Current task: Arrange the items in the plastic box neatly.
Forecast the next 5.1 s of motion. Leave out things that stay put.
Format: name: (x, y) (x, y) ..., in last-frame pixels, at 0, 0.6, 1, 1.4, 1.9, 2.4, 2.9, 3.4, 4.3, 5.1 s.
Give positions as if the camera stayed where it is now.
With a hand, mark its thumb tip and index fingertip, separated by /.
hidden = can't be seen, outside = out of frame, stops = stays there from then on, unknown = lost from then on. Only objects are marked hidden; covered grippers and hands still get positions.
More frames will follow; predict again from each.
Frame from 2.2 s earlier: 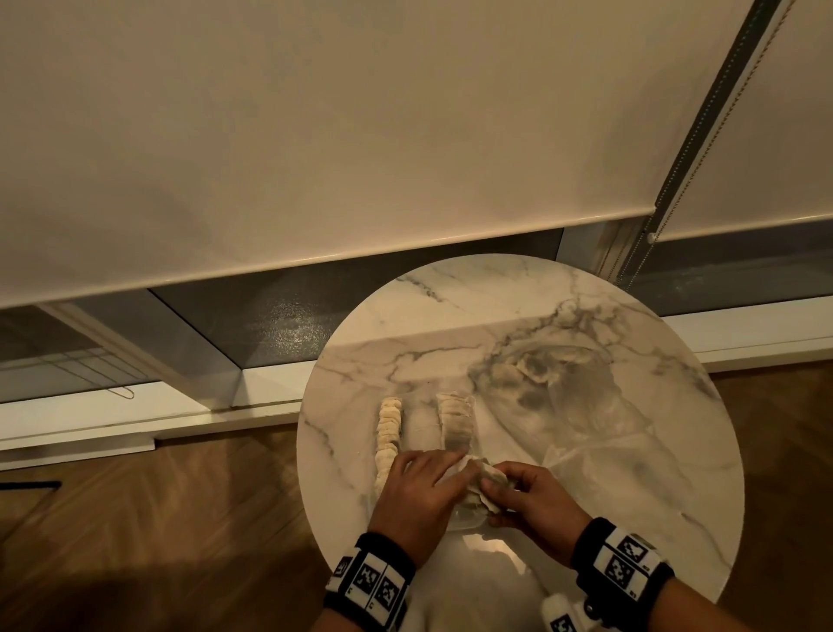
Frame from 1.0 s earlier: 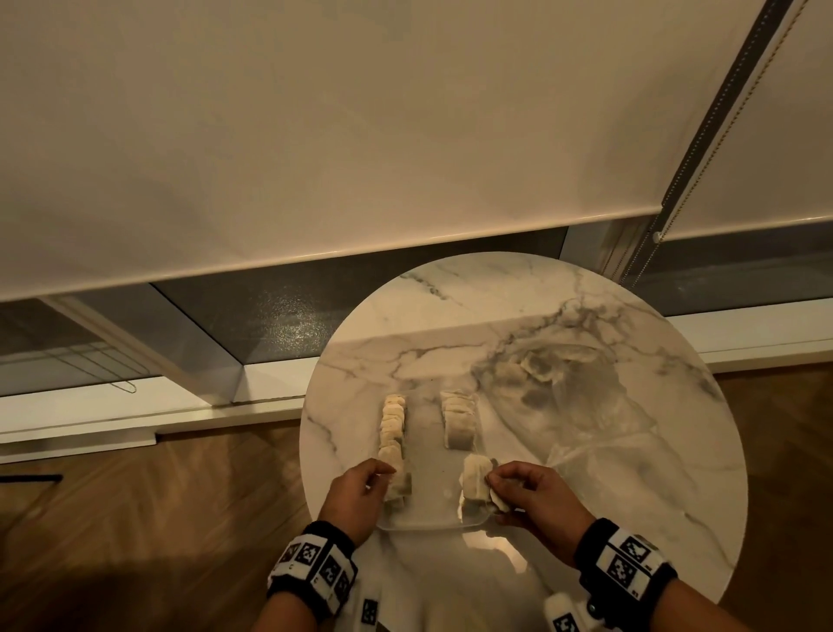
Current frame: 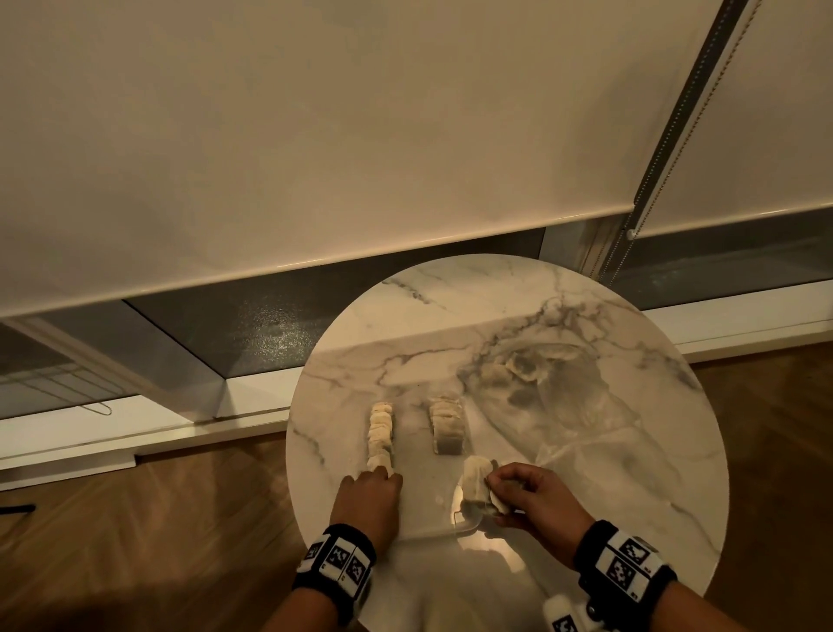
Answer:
small bunch of tea bags: (482, 485) (458, 489) (457, 485) (452, 485) (445, 488) (439, 491) (446, 493) (463, 487) (494, 487) (483, 493)
folded white tea bag: hidden hidden hidden (440, 479) (419, 478) (376, 517) (387, 518) (389, 518) (393, 520) (387, 517)
left hand: (388, 496)/(393, 485) (416, 528)/(398, 523) (418, 530)/(401, 524) (406, 468)/(417, 478) (415, 478)/(415, 474) (374, 514)/(373, 511) (372, 508)/(382, 492) (395, 512)/(409, 497) (394, 508)/(394, 500) (375, 503)/(379, 475)
right hand: (490, 482)/(487, 490) (467, 487)/(465, 494) (466, 483)/(464, 491) (457, 482)/(454, 488) (441, 482)/(436, 480) (443, 490)/(440, 489) (452, 492)/(449, 493) (470, 488)/(467, 487) (504, 484)/(500, 483) (492, 492)/(490, 491)

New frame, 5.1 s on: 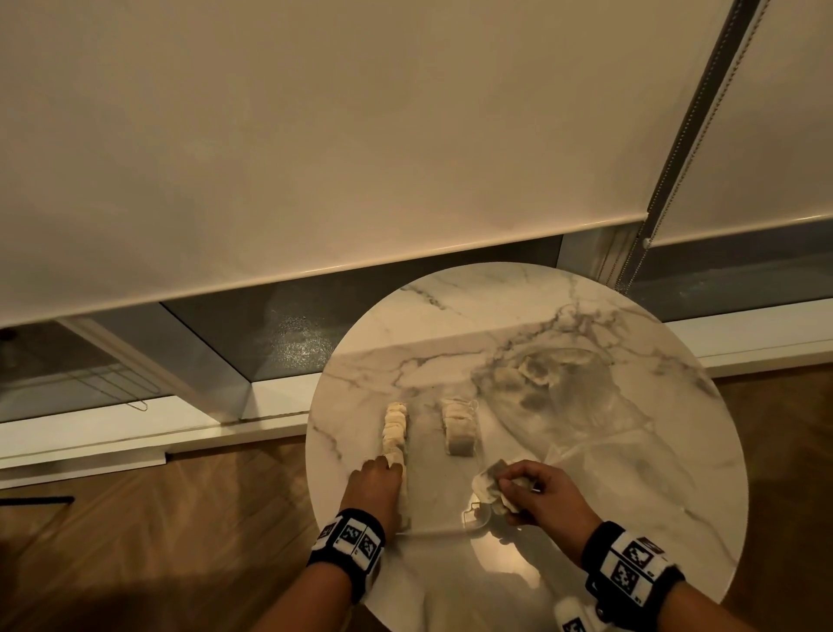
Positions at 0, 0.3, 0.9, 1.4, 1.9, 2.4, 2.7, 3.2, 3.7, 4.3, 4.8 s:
small bunch of tea bags: (492, 487) (480, 482) (480, 438) (459, 461) (478, 462) (509, 463) (521, 477) (526, 489) (515, 476) (487, 485) (486, 507)
folded white tea bag: hidden hidden hidden (444, 452) (444, 439) (407, 431) (416, 420) stops
left hand: (388, 496)/(393, 470) (434, 516)/(422, 504) (427, 514)/(421, 507) (442, 455)/(443, 453) (422, 439)/(423, 441) (405, 416)/(405, 418) (403, 402)/(410, 407) (422, 400)/(434, 384) (435, 434)/(438, 432) (467, 461)/(473, 462) (478, 461)/(477, 466)
right hand: (501, 486)/(499, 486) (491, 483)/(489, 483) (491, 441)/(487, 437) (461, 455)/(456, 455) (475, 458)/(470, 456) (504, 459)/(499, 459) (517, 471)/(512, 470) (526, 481)/(521, 482) (517, 467)/(510, 469) (483, 458)/(477, 477) (474, 487)/(481, 509)

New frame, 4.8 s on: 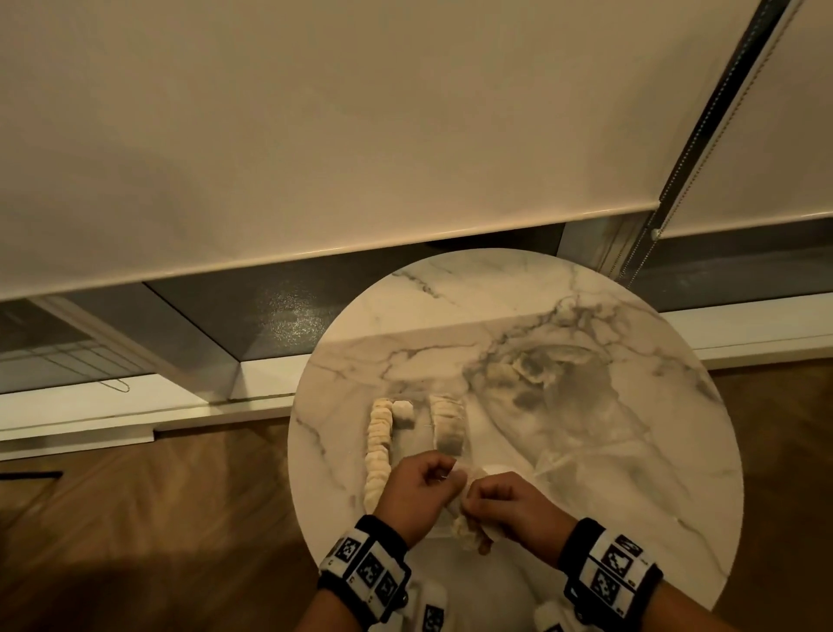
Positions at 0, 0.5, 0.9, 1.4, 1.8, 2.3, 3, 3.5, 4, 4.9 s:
small bunch of tea bags: (471, 524) (502, 504) (523, 500) (535, 503) (535, 503) (533, 505) (532, 494) (487, 464) hidden hidden
flat paper tea bag: (467, 478) (438, 460) (455, 446) (453, 441) (454, 442) (457, 445) (451, 447) hidden hidden hidden
folded white tea bag: hidden hidden hidden hidden hidden hidden hidden (496, 465) (465, 463) (388, 478)
folded white tea bag: hidden hidden hidden hidden hidden hidden hidden (476, 462) (420, 469) (358, 482)
left hand: (465, 472)/(463, 475) (426, 448)/(427, 451) (450, 444)/(450, 442) (443, 431)/(439, 431) (440, 442)/(437, 430) (459, 454)/(460, 449) (422, 422)/(416, 420) (469, 450)/(496, 467) (417, 464)/(425, 466) (351, 469)/(368, 465)
right hand: (459, 502)/(466, 524) (492, 478)/(500, 500) (520, 474)/(526, 497) (534, 480)/(534, 499) (534, 483)/(535, 500) (533, 484)/(533, 502) (539, 475)/(530, 489) (504, 457)/(485, 447) (464, 459)/(453, 445) (389, 498)/(391, 447)

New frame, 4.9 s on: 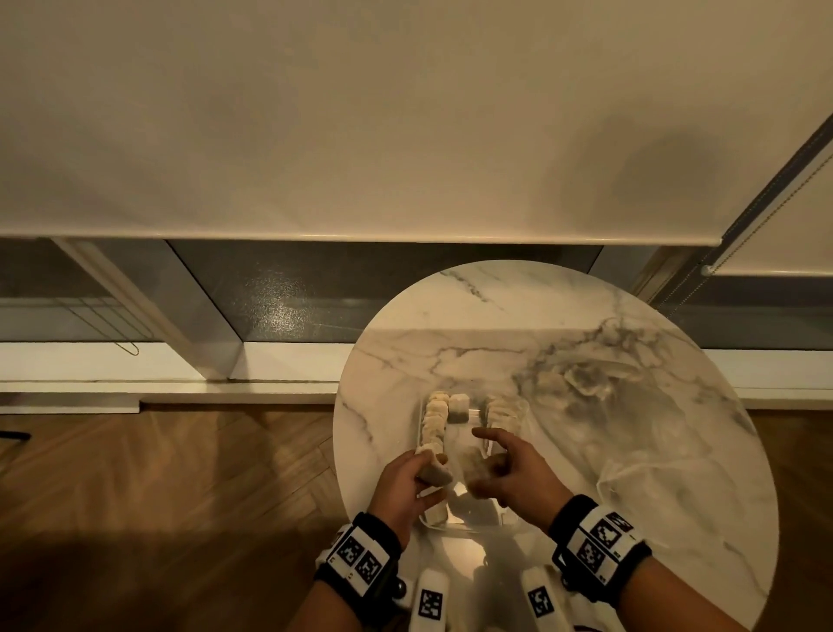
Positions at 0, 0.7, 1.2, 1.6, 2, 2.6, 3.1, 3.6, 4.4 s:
folded white tea bag: (475, 466) (462, 472) (469, 440) (456, 420) (453, 418) (455, 414) (455, 414) hidden hidden
folded white tea bag: (433, 469) (435, 472) (390, 457) (369, 469) (364, 476) (430, 477) (460, 453) (465, 427) (459, 420)
left hand: (428, 455)/(443, 453) (432, 453)/(442, 454) (388, 449)/(397, 449) (369, 458)/(378, 460) (364, 466)/(372, 466) (430, 454)/(441, 459) (454, 438)/(471, 454) (434, 437)/(438, 436) (428, 463)/(425, 445)
right hand: (470, 487)/(470, 437) (464, 470)/(468, 478) (479, 432)/(480, 441) (468, 404)/(468, 408) (459, 393)/(461, 398) (437, 461)/(435, 461) (463, 441)/(461, 443) (473, 431)/(476, 432) (467, 415)/(465, 414)

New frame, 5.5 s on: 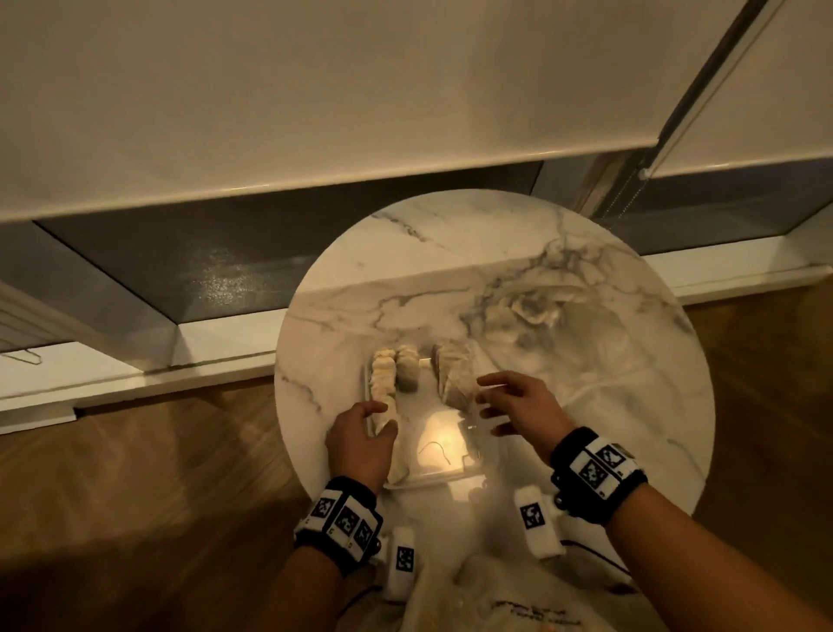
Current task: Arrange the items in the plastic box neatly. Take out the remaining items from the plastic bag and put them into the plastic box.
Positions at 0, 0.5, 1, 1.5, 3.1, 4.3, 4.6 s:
clear plastic bag: (570, 354) (572, 357) (558, 353) (571, 358) (685, 325) (653, 386) (663, 395)
tangled bunch of tea bags with strings: (527, 317) (527, 317) (527, 317) (527, 317) hidden (672, 381) (709, 381)
left hand: (393, 421)/(388, 406) (460, 416)/(462, 404) (539, 422)/(548, 419) (577, 390)/(567, 385) (682, 358)/(683, 365) (646, 419)/(639, 355) (637, 436)/(619, 410)
right hand: (486, 395)/(479, 386) (591, 437)/(571, 440) (594, 421)/(569, 387) (596, 395)/(582, 375) unknown

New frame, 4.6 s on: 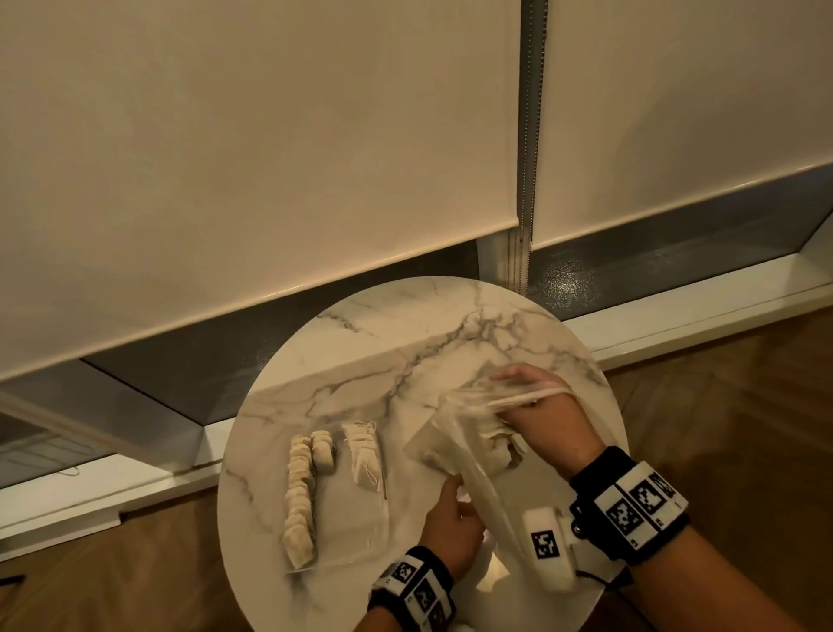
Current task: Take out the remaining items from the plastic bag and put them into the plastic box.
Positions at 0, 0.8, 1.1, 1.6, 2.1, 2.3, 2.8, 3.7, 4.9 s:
clear plastic bag: (484, 459) (514, 456) (512, 443) (510, 404) (460, 397) stops
tangled bunch of tea bags with strings: (495, 443) (544, 391) (551, 384) (550, 378) (472, 417) (409, 458) (339, 510) (289, 492) (260, 511)
left hand: (485, 502)/(480, 477) (454, 399)/(511, 471) (497, 449)/(499, 457) (455, 369)/(462, 372) (422, 445)/(445, 459) (371, 441)/(428, 445) (336, 483)/(358, 479) (300, 461)/(333, 450) (253, 494)/(278, 486)
right hand: (506, 414)/(493, 391) (556, 380)/(544, 346) (572, 372)/(555, 338) (573, 367)/(554, 334) (474, 403)/(466, 380) (411, 445)/(404, 425) (329, 501)/(321, 485) (260, 483)/(258, 434) (482, 500)/(502, 476)

